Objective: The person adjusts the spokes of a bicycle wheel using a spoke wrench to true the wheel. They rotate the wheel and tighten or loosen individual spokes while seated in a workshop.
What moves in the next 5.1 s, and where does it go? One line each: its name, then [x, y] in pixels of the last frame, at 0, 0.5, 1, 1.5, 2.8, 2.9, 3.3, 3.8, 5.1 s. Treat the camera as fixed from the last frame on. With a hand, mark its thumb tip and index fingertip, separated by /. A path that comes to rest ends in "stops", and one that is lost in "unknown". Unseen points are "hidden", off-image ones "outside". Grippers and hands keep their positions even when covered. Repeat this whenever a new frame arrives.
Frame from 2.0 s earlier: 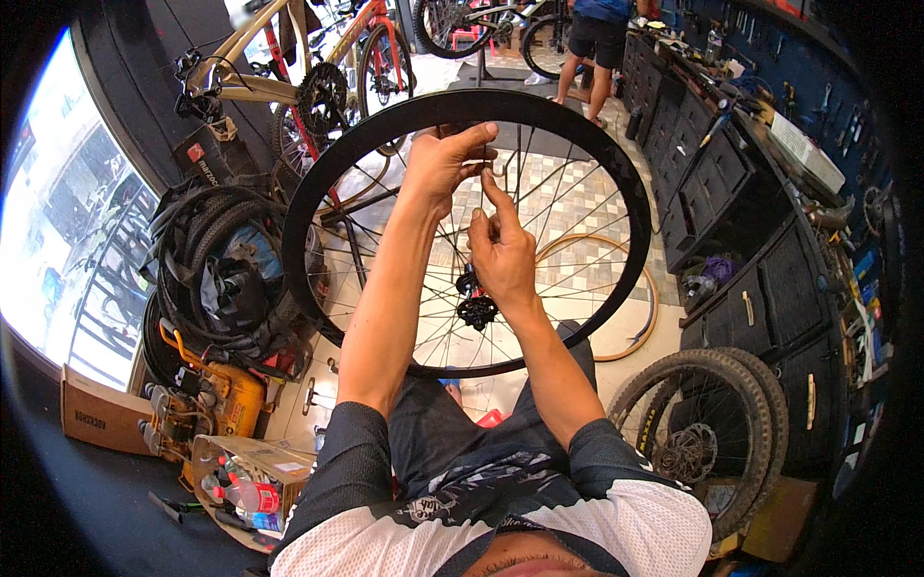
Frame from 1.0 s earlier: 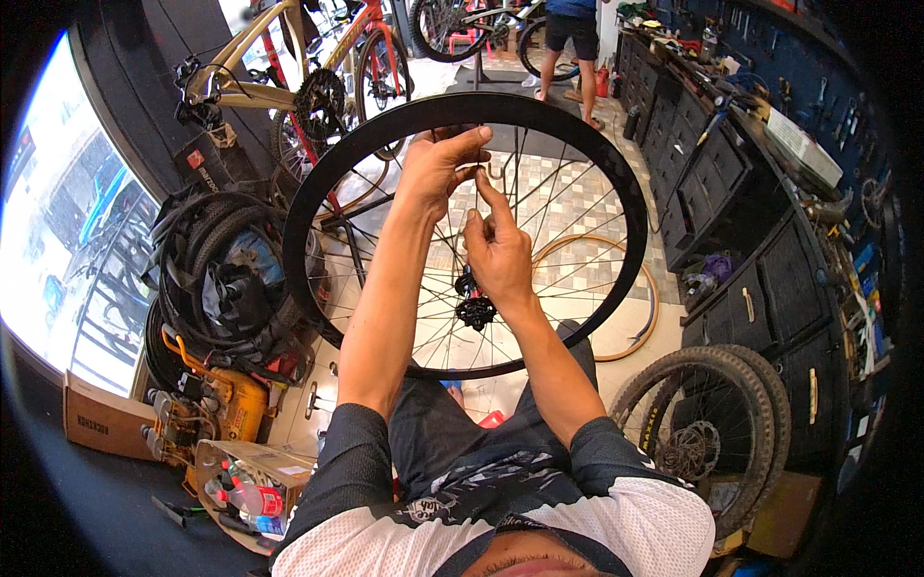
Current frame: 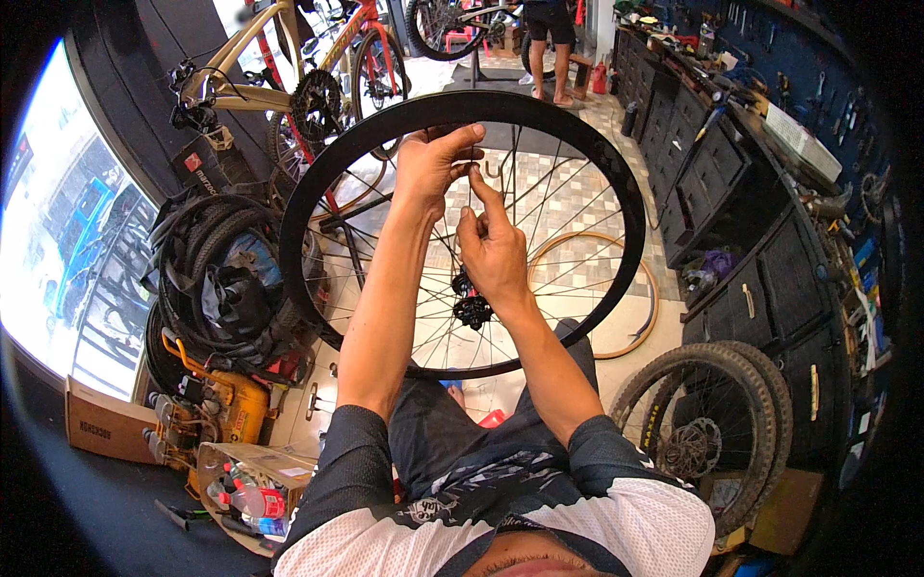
left hand: [477, 128]/[469, 128] [474, 128]/[473, 128] [476, 130]/[468, 127] [477, 130]/[471, 129] [459, 130]/[459, 126] [463, 128]/[460, 126] [474, 123]/[479, 127] [471, 123]/[467, 123] [391, 173]/[379, 164]
right hand: [464, 213]/[475, 173] [465, 213]/[474, 173] [465, 213]/[476, 171] [465, 212]/[476, 170] [508, 219]/[521, 179] [570, 220]/[589, 186] [635, 261]/[633, 256] [617, 280]/[599, 276] [649, 208]/[637, 212]

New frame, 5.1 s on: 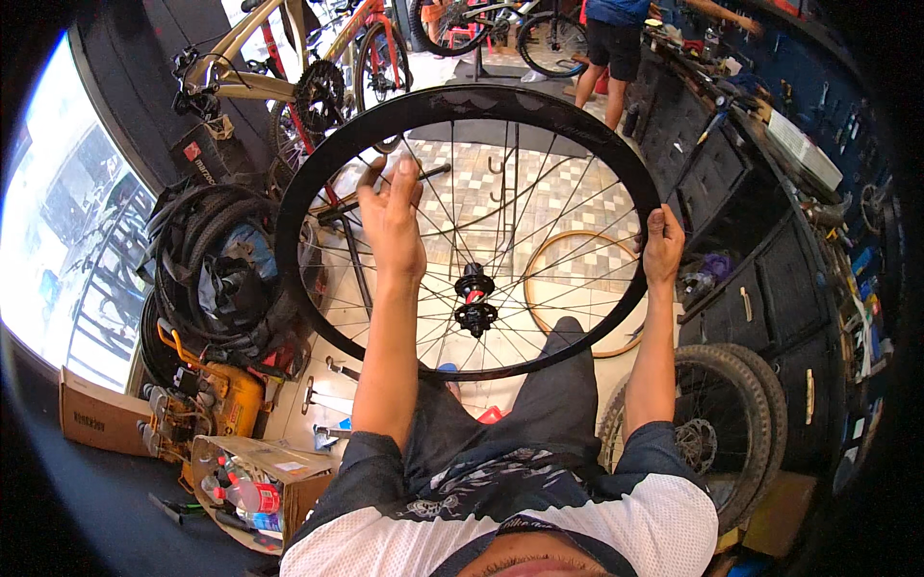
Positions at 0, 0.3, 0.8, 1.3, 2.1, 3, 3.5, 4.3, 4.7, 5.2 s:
black bicycle wheel: [471, 252] [471, 253] [470, 255] [474, 256] [476, 257] [477, 261] [476, 261] [478, 262] stops
left hand: [401, 164]/[388, 155] [404, 142]/[415, 136] [398, 143]/[407, 137] [402, 140]/[413, 136] [401, 142]/[408, 139] [401, 147]/[408, 140] [396, 148]/[410, 143] [466, 222]/[405, 182] [511, 155]/[511, 144] [515, 152]/[514, 142]
right hand: [655, 210]/[642, 214] [627, 210]/[647, 189] [461, 238]/[472, 229] [468, 238]/[472, 228] [435, 230]/[443, 217] [436, 227]/[444, 216] [505, 210]/[501, 199] [502, 207]/[501, 196] [505, 229]/[506, 218] [509, 217]/[511, 208]

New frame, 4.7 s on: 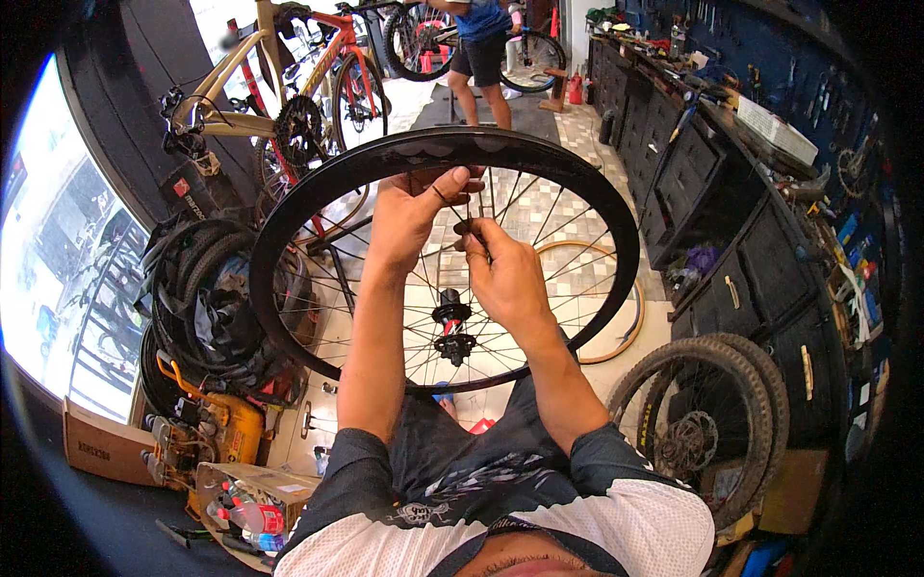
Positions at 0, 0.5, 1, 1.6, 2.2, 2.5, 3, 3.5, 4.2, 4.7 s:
left hand: [462, 172]/[464, 162] [466, 169]/[467, 160] [469, 161]/[468, 157] [460, 155]/[463, 146] [464, 152]/[462, 146] [462, 173]/[461, 156] [468, 176]/[468, 162] [459, 199]/[466, 189] [451, 196]/[462, 191] [448, 182]/[460, 174]
right hand: [467, 242]/[468, 231] [470, 230]/[472, 222] [471, 230]/[475, 225] [465, 218]/[470, 212] [469, 215]/[464, 210] [467, 212]/[462, 204] [467, 233]/[474, 224] [464, 230]/[462, 211] [460, 231]/[455, 216] [445, 260]/[445, 257]

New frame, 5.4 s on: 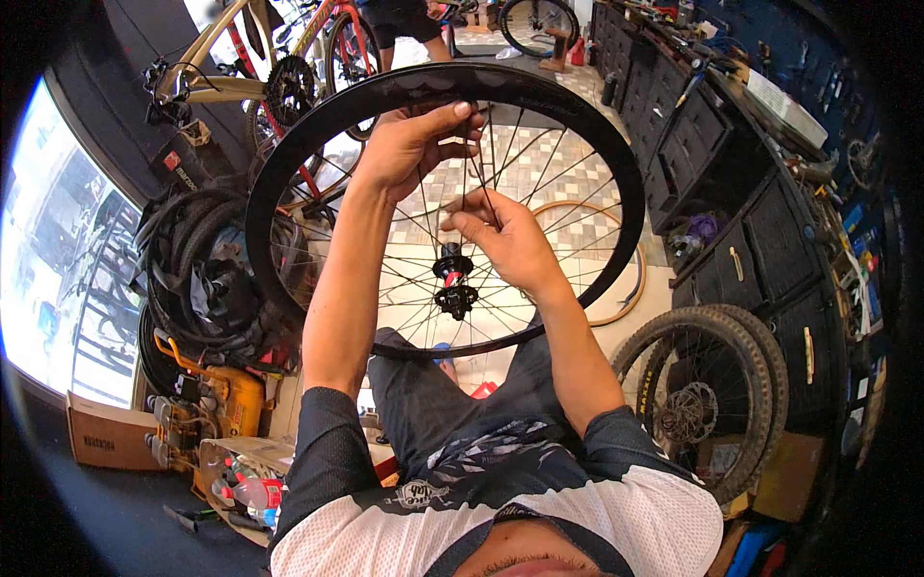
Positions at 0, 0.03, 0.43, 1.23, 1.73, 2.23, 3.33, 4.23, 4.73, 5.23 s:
loose black spoke: hidden hidden hidden hidden hidden hidden [639, 105] [498, 344] [490, 343] [482, 342]
left hand: [461, 106]/[469, 105] [461, 105]/[469, 104] [462, 100]/[467, 99] [465, 98]/[472, 98] [465, 97]/[471, 98] [466, 107]/[471, 111] [424, 262]/[416, 218] [428, 220]/[437, 217] stops
right hand: [459, 216]/[454, 212] [458, 213]/[450, 210] [459, 210]/[456, 206] [454, 215]/[459, 210] [452, 214]/[455, 211] [539, 242]/[535, 242] [612, 102]/[603, 103] [472, 328]/[464, 296] unknown

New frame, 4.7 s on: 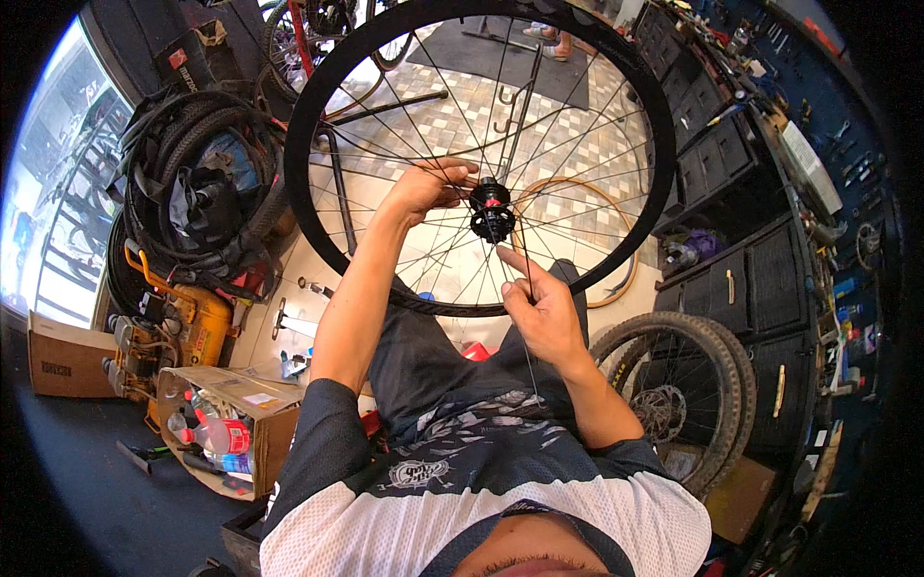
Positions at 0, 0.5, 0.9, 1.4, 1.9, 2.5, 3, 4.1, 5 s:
loose black spoke: [519, 312] [510, 310] [495, 288] [500, 294] [495, 266] [491, 253] [474, 193] [411, 97] [499, 108]
left hand: [464, 170]/[473, 168] [464, 171]/[474, 171] [464, 174]/[473, 173] [465, 177]/[474, 175] [461, 179]/[474, 177] [462, 175]/[474, 171] [463, 176]/[472, 168] [443, 167]/[456, 159] [437, 172]/[415, 154]

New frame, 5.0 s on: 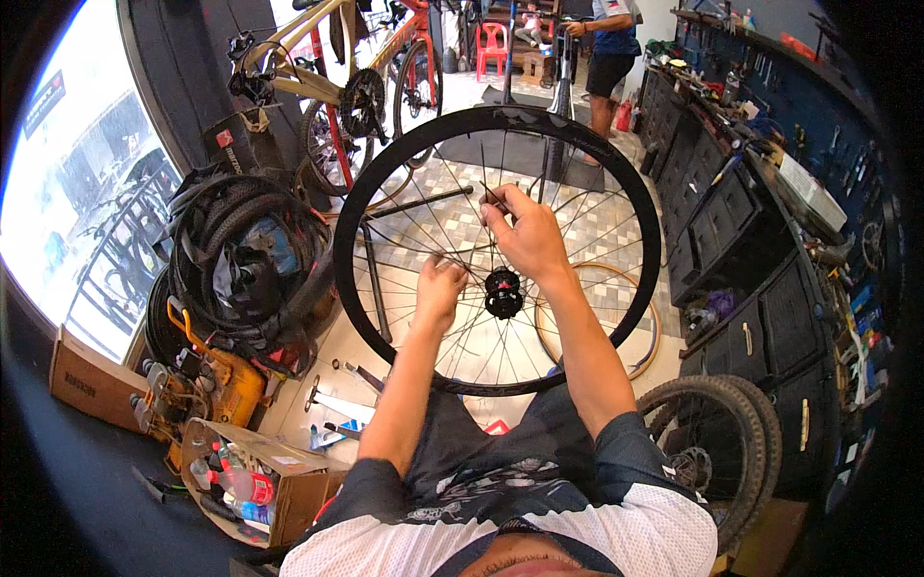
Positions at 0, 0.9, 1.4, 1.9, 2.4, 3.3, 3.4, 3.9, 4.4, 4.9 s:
black bicycle wheel: [498, 263] [501, 263] [494, 261] [520, 280] [514, 278] [514, 278] [512, 275] [493, 259] stops
loose black spoke: [501, 209] [639, 214] [597, 240] [565, 258] [565, 256] [568, 257] hidden hidden hidden hidden
left hand: [457, 266]/[437, 250] [485, 297]/[485, 283] [445, 297]/[444, 280] [441, 303]/[441, 283] [444, 303]/[445, 284] [470, 331]/[448, 285] [476, 338]/[450, 282] [475, 322]/[441, 268] [507, 316]/[477, 267] [508, 315]/[481, 265]
right hand: [483, 211]/[486, 201] [717, 149]/[676, 130] [743, 206]/[743, 179] [562, 264]/[550, 260] [532, 288]/[521, 286] [523, 293]/[506, 266] [564, 265]/[556, 231] [672, 302]/[683, 273] [606, 298]/[611, 276] [514, 329]/[504, 308]

